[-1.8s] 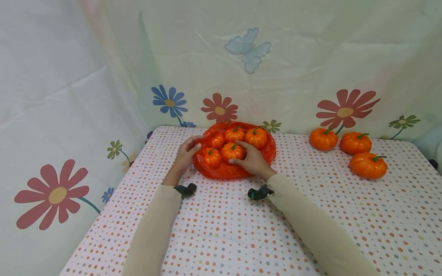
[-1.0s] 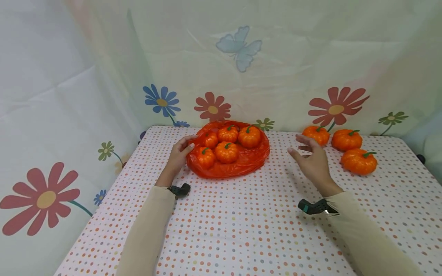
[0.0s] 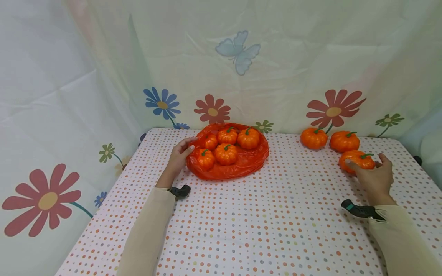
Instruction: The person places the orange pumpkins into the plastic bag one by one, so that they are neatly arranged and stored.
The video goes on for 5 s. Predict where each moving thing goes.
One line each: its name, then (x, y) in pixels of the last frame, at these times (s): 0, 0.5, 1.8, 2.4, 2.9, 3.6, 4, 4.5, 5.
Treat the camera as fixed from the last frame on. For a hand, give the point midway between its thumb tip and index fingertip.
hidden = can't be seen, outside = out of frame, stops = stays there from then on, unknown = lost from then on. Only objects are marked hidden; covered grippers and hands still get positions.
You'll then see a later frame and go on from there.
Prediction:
orange toy pumpkin: (356, 163) (357, 162) (301, 145) (267, 146) (258, 148) (251, 153) stops
right hand: (377, 159) (374, 159) (312, 141) (277, 143) (268, 145) (262, 151) (260, 152) (288, 133) (324, 130)

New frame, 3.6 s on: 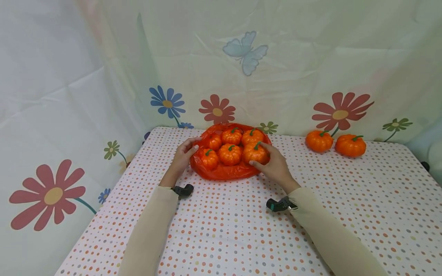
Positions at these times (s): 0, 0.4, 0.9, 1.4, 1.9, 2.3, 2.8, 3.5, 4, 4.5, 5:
orange toy pumpkin: (319, 141) (319, 141) (319, 141) (319, 141) (319, 140) (318, 139) (317, 139) (315, 138) (309, 137) (292, 130) (262, 124)
right hand: (266, 152) (264, 154) (293, 135) (330, 133) (333, 140) (332, 139) (332, 139) (329, 137) (321, 135) (305, 127) (274, 123)

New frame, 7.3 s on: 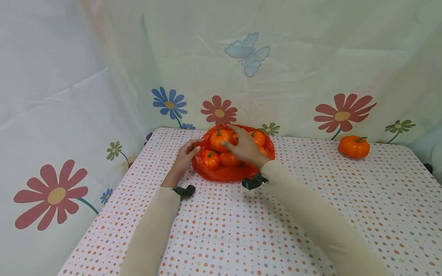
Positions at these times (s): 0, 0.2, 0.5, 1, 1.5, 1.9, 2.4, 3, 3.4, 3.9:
orange toy pumpkin: (354, 147) (354, 147) (354, 147) (354, 147) (354, 146) (355, 146) (355, 146) (337, 136) (315, 134) (296, 132)
right hand: (236, 134) (254, 128) (313, 120) (377, 138) (369, 142) (368, 144) (368, 144) (348, 133) (325, 130) (307, 129)

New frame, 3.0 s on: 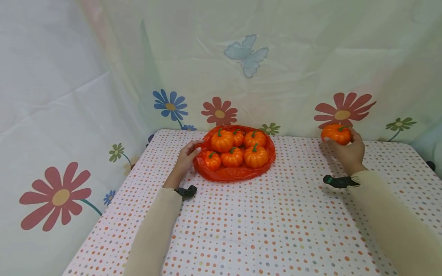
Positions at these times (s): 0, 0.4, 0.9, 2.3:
orange toy pumpkin: (336, 135) (314, 133) (296, 131) hidden
right hand: (348, 131) (325, 129) (307, 128) unknown

